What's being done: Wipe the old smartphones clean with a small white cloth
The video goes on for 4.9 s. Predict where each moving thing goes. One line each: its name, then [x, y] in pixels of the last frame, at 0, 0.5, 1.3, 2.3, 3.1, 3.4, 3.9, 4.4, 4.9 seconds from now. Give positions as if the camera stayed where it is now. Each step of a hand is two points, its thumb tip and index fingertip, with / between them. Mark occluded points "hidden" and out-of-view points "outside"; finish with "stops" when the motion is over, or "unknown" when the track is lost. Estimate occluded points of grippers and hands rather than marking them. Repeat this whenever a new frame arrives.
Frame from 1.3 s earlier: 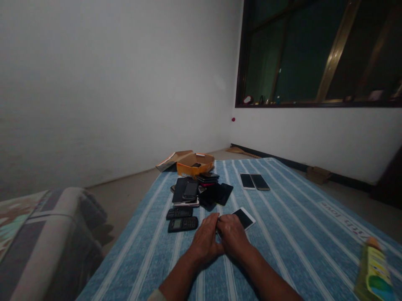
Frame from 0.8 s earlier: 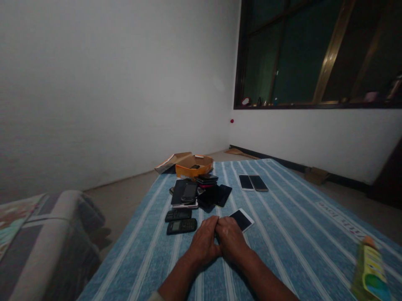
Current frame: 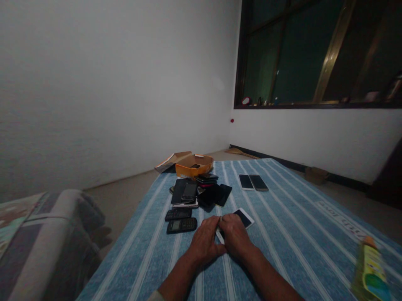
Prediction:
white smartphone: [239, 222] [231, 226] [234, 224] stops
small white cloth: [229, 222] [231, 224] [226, 231] [227, 232] [220, 235] [219, 235] [218, 233] hidden hidden
left hand: [226, 248]/[223, 221] [225, 252]/[222, 220] [224, 248]/[223, 222] [222, 258]/[222, 219] [221, 256]/[223, 221] [219, 253]/[224, 222] [219, 254]/[225, 222] [218, 252]/[225, 221] [221, 253]/[225, 224]
right hand: [224, 228]/[218, 227] [236, 227]/[231, 230] [230, 242]/[225, 246] [229, 243]/[227, 248] [221, 249]/[220, 253] [221, 246]/[219, 250] [221, 244]/[217, 247] [220, 242]/[214, 241] [216, 236]/[210, 233]

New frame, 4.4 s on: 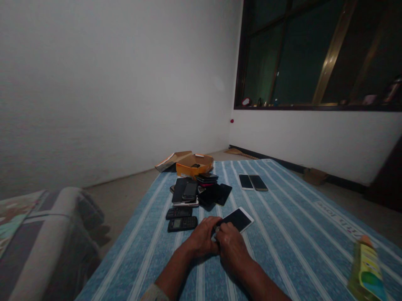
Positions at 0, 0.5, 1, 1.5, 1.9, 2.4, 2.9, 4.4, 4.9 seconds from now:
left hand: [218, 250]/[225, 220] [221, 251]/[225, 223] [222, 248]/[224, 225] [220, 253]/[223, 222] [223, 257]/[224, 223] [222, 253]/[224, 224] stops
right hand: [219, 240]/[214, 240] [216, 235]/[210, 231] [214, 231]/[209, 229] [225, 243]/[219, 245] [228, 243]/[225, 248] [222, 243]/[223, 249] [226, 243]/[227, 246] [229, 241]/[227, 247] [228, 241]/[227, 247]

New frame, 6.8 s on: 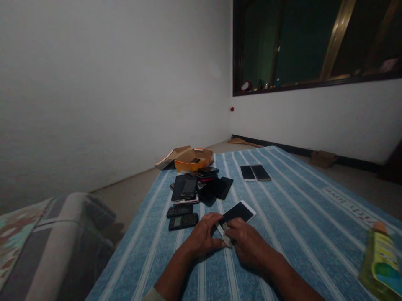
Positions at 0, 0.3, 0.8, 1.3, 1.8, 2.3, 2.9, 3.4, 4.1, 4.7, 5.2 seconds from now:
small white cloth: [227, 233] [227, 233] [229, 229] [239, 218] [238, 217] [225, 229] [227, 227] [227, 226] [241, 211] [241, 211] [240, 215]
left hand: [226, 247]/[226, 219] [227, 246]/[226, 220] [227, 246]/[225, 217] [228, 244]/[227, 217] [232, 241]/[228, 216] [232, 238]/[229, 218] [235, 239]/[229, 217] [235, 240]/[229, 215] [234, 241]/[228, 216] stops
right hand: [234, 241]/[227, 245] [231, 238]/[227, 245] [233, 229]/[229, 237] [244, 221]/[236, 224] [243, 221]/[237, 223] [230, 231]/[224, 234] [230, 229]/[227, 229] [230, 223]/[225, 222] [244, 214]/[240, 216] [244, 216]/[240, 217] [242, 220]/[238, 222]

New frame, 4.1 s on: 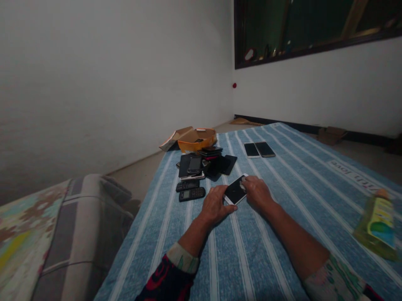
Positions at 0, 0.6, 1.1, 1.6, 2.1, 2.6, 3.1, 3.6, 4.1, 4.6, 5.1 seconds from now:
small white cloth: [243, 184] [242, 184] [241, 188] [233, 198] [239, 196] [247, 189] [241, 195] [233, 200] [232, 197] stops
right hand: [245, 187]/[242, 188] [246, 188]/[242, 189] [243, 191]/[240, 193] [234, 204]/[233, 207] [241, 199]/[239, 203] [252, 189]/[245, 191] [243, 196]/[239, 200] [237, 203]/[233, 206] [237, 200]/[233, 202] [234, 199]/[230, 199] [232, 200]/[229, 200]

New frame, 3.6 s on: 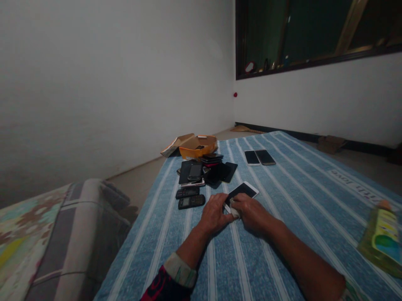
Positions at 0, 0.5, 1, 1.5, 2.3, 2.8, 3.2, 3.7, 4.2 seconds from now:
small white cloth: [234, 208] [233, 205] [231, 203] [230, 204] [241, 191] [241, 196] [243, 198] [238, 206] [247, 197]
right hand: [237, 212]/[233, 215] [238, 209]/[233, 211] [234, 207]/[231, 207] [233, 209]/[230, 209] [243, 192]/[238, 192] [244, 200]/[240, 201] [247, 201]/[241, 201] [240, 207]/[236, 208] [254, 196]/[243, 188]

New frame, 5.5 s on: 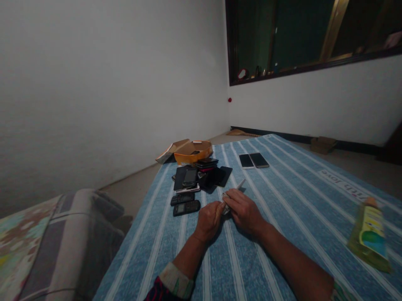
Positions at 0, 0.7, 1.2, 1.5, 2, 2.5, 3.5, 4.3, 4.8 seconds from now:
small white cloth: [226, 206] [225, 203] [235, 195] [225, 206] [226, 206] [227, 207] [226, 208] [228, 209] [220, 203]
left hand: [222, 204]/[223, 213] [221, 201]/[224, 207] [223, 203]/[228, 205] [223, 202]/[226, 209] [223, 201]/[226, 206] [222, 202]/[226, 208] [222, 200]/[224, 210] [215, 198]/[215, 206] [217, 210]/[221, 199]
right hand: [229, 205]/[220, 201] [228, 204]/[218, 197] [240, 194]/[230, 188] [229, 205]/[219, 199] [232, 203]/[222, 197] [232, 204]/[222, 198] [232, 205]/[222, 197] [233, 210]/[223, 206] [223, 215]/[218, 210]

